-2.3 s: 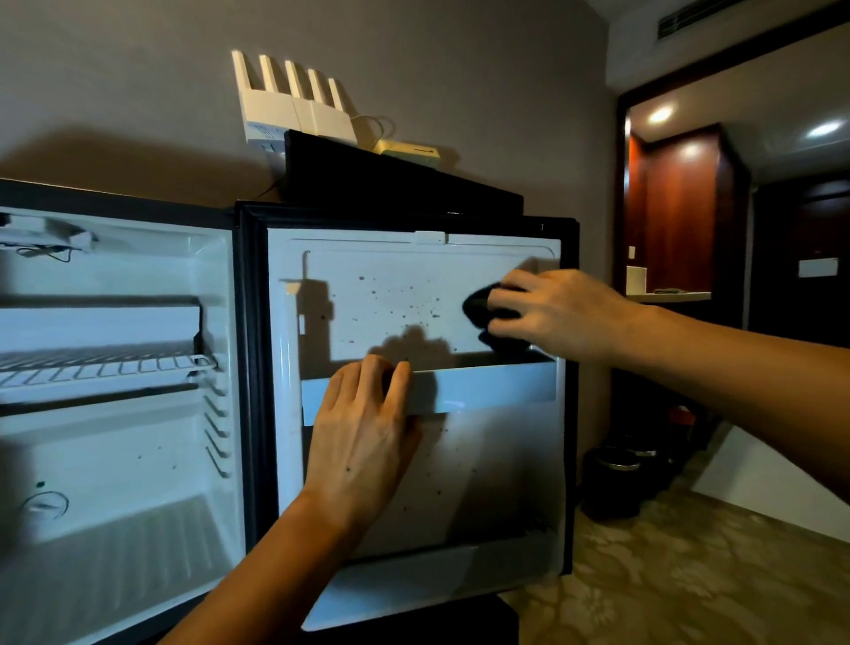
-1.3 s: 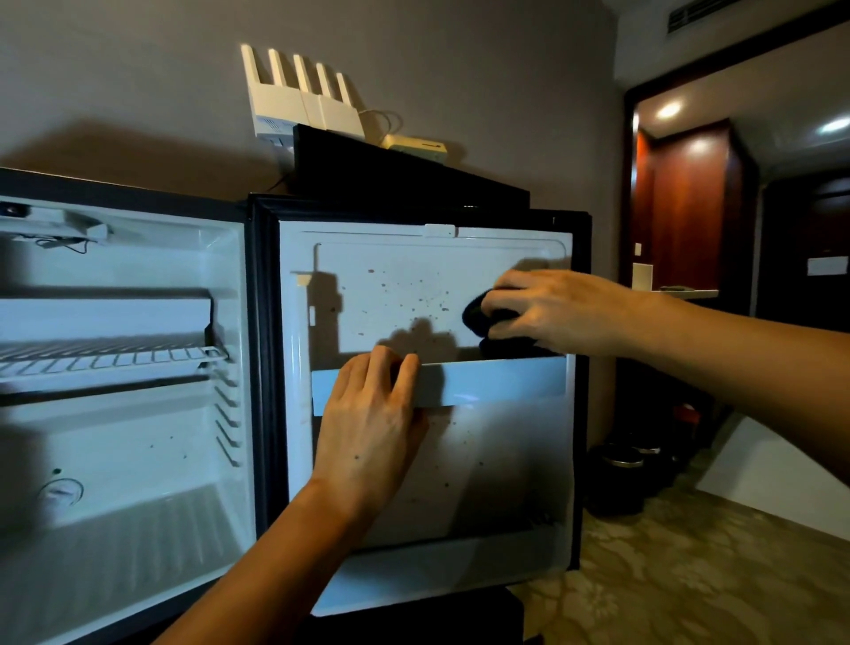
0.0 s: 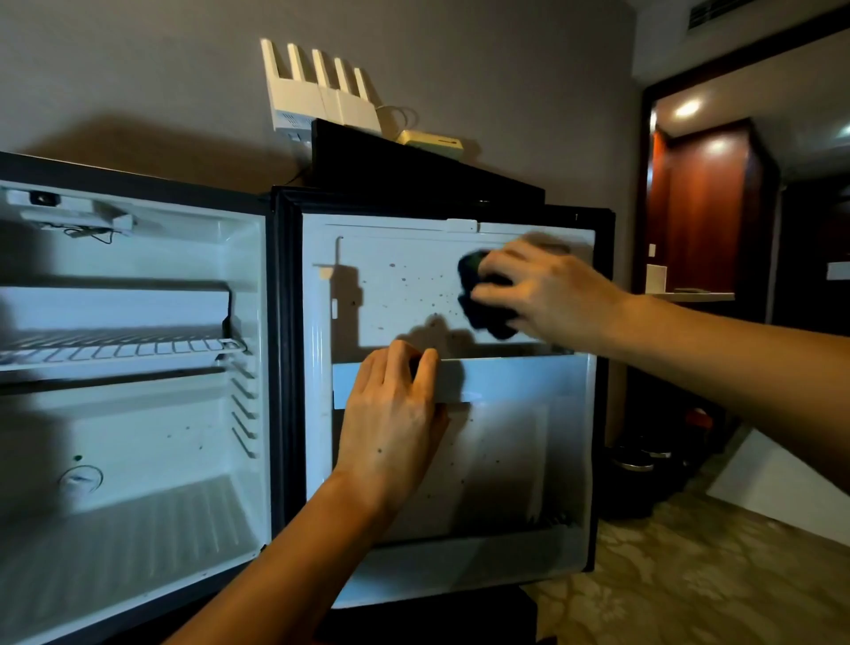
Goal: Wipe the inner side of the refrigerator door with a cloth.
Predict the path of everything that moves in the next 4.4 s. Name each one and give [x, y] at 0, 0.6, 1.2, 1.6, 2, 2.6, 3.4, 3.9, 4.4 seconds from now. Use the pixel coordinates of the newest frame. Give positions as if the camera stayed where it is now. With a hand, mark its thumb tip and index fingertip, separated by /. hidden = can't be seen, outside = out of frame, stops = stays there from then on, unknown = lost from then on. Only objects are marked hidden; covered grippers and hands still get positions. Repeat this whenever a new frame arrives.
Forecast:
dark cloth: [486, 293] [474, 326] [478, 323] [464, 329] [438, 322] [417, 313] [416, 270] [373, 326] [483, 326]
left hand: [433, 415]/[422, 355] [431, 412]/[421, 354] [429, 416]/[420, 355] [421, 411]/[420, 356] [420, 407]/[422, 353] [387, 409]/[374, 360] [406, 402]/[384, 361] [388, 412]/[379, 379] [391, 386]/[378, 370]
right hand: [507, 315]/[481, 292] [504, 337]/[470, 332] [507, 332]/[471, 323] [496, 345]/[460, 339] [462, 334]/[435, 326] [436, 318]/[418, 313] [434, 288]/[413, 258] [403, 338]/[372, 342] [533, 338]/[488, 346]

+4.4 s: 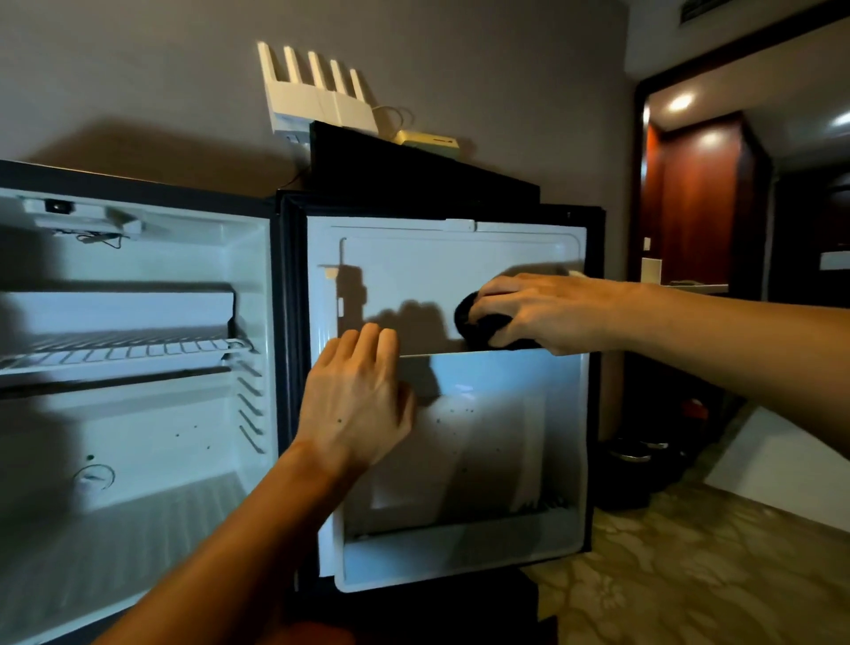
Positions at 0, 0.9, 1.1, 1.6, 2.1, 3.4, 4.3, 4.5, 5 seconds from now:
dark cloth: [482, 321] [546, 245] [557, 257] [542, 365] [526, 461] [537, 426] [534, 482] [533, 434] [527, 429]
mini refrigerator door: [449, 391] [451, 398] [454, 397] [468, 400] [468, 400] [447, 375] [459, 380] stops
left hand: [396, 379]/[383, 364] [409, 384]/[379, 377] [414, 401]/[385, 381] [542, 451]/[505, 367] [574, 509]/[525, 437] [448, 603]/[437, 564] [449, 603]/[440, 550] [448, 600]/[441, 553] [447, 606]/[437, 562]
right hand: [530, 331]/[487, 340] [578, 263]/[551, 240] [573, 269]/[561, 231] [554, 358]/[524, 322] [532, 441]/[503, 426] [574, 456]/[544, 421] [558, 504]/[547, 505] [550, 455]/[540, 456] [543, 446]/[520, 441]

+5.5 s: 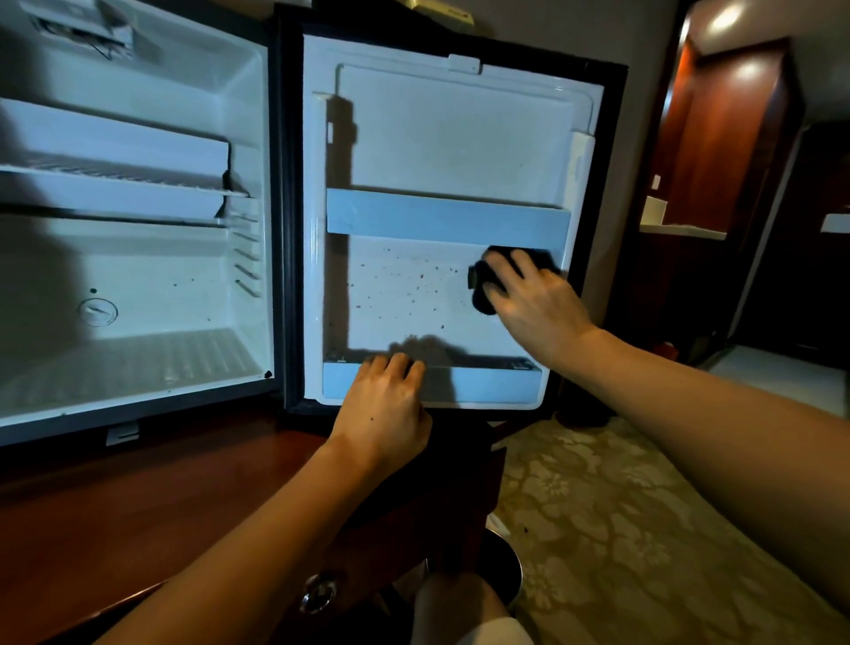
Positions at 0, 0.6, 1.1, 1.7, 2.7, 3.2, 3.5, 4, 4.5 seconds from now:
dark cloth: [499, 278] [475, 295] [468, 293] [454, 330] [431, 325] [411, 323] [433, 291] [427, 277] [407, 317]
left hand: [418, 410]/[412, 382] [419, 411]/[411, 385] [415, 412]/[410, 387] [410, 416]/[402, 366] [387, 404]/[384, 386] [385, 404]/[384, 386] [389, 407]/[388, 380] [391, 414]/[392, 372] [389, 415]/[388, 381]
right hand: [508, 296]/[500, 290] [488, 319]/[470, 314] [484, 319]/[464, 315] [473, 349]/[467, 351] [443, 338]/[441, 338] [425, 334]/[422, 336] [455, 305]/[439, 308] [452, 291]/[429, 288] [442, 340]/[413, 330]

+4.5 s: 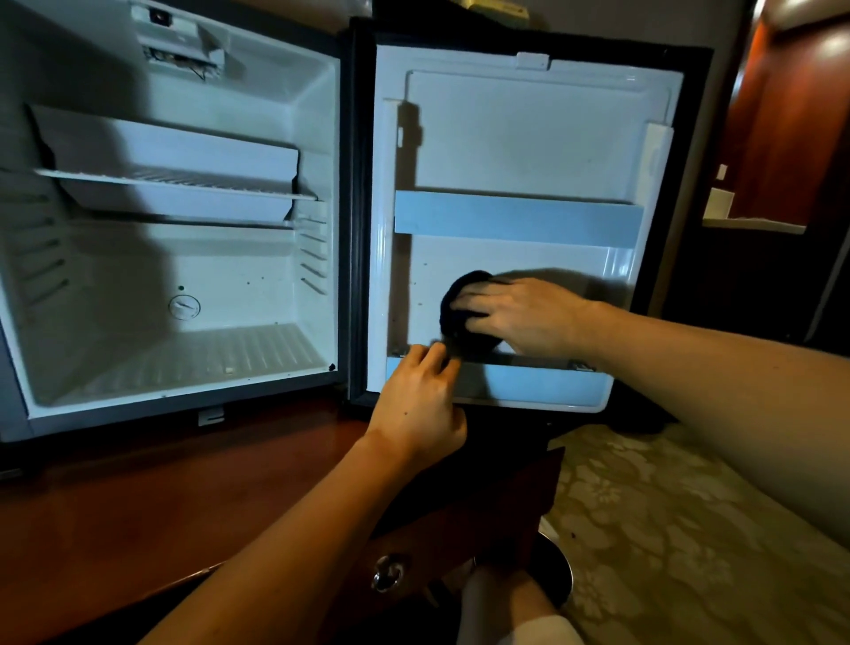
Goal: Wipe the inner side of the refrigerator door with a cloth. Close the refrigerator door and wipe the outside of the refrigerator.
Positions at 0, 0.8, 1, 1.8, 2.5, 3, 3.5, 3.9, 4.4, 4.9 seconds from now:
dark cloth: [467, 314] [413, 324] [431, 326] [567, 319] [558, 312] [561, 302] [599, 252] [713, 204] outside [763, 119]
mini refrigerator door: [517, 233] [519, 237] [518, 236] [510, 234] [512, 237] [512, 237] [508, 250] [533, 251] [552, 257] [559, 226]
left hand: [452, 409]/[449, 375] [440, 416]/[435, 390] [438, 413]/[429, 398] [459, 397]/[441, 385] [529, 368]/[490, 312] [595, 330]/[565, 274] [619, 279]/[591, 204] [749, 235]/[695, 170] outside [785, 200]/outside
right hand: [503, 337]/[474, 327] [432, 343]/[417, 347] [454, 344]/[439, 349] [596, 333]/[580, 331] [563, 302]/[556, 283] [560, 284]/[570, 277] [621, 270]/[655, 225] [717, 231]/[725, 194] [771, 170]/[816, 109] [761, 111]/outside

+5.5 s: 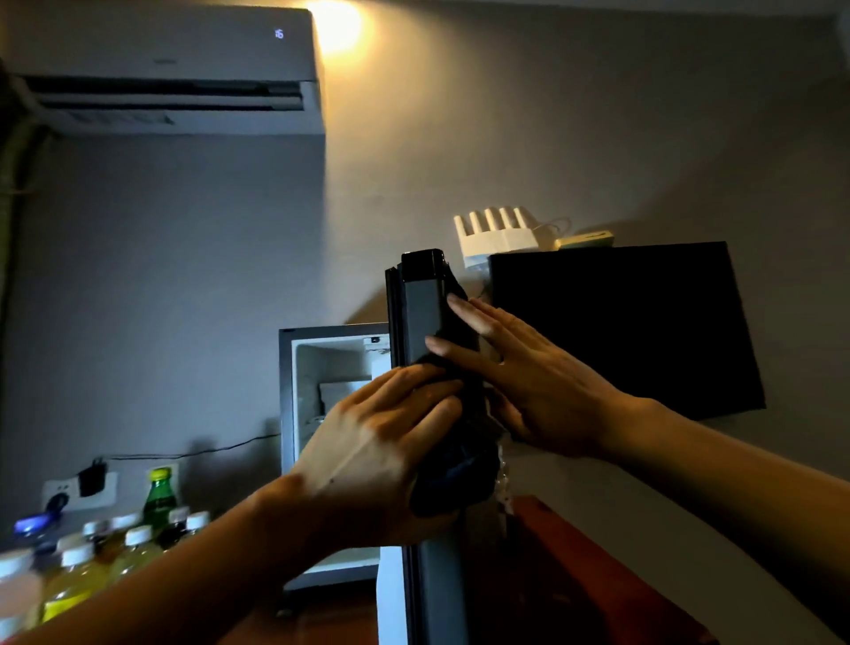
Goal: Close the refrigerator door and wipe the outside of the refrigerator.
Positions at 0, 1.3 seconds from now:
dark cloth: [456, 461] [343, 423]
mini refrigerator door: [432, 459] [383, 452]
left hand: [469, 482]/[459, 401] [343, 444]/[327, 411]
right hand: [475, 388]/[437, 330] [391, 443]/[373, 399]

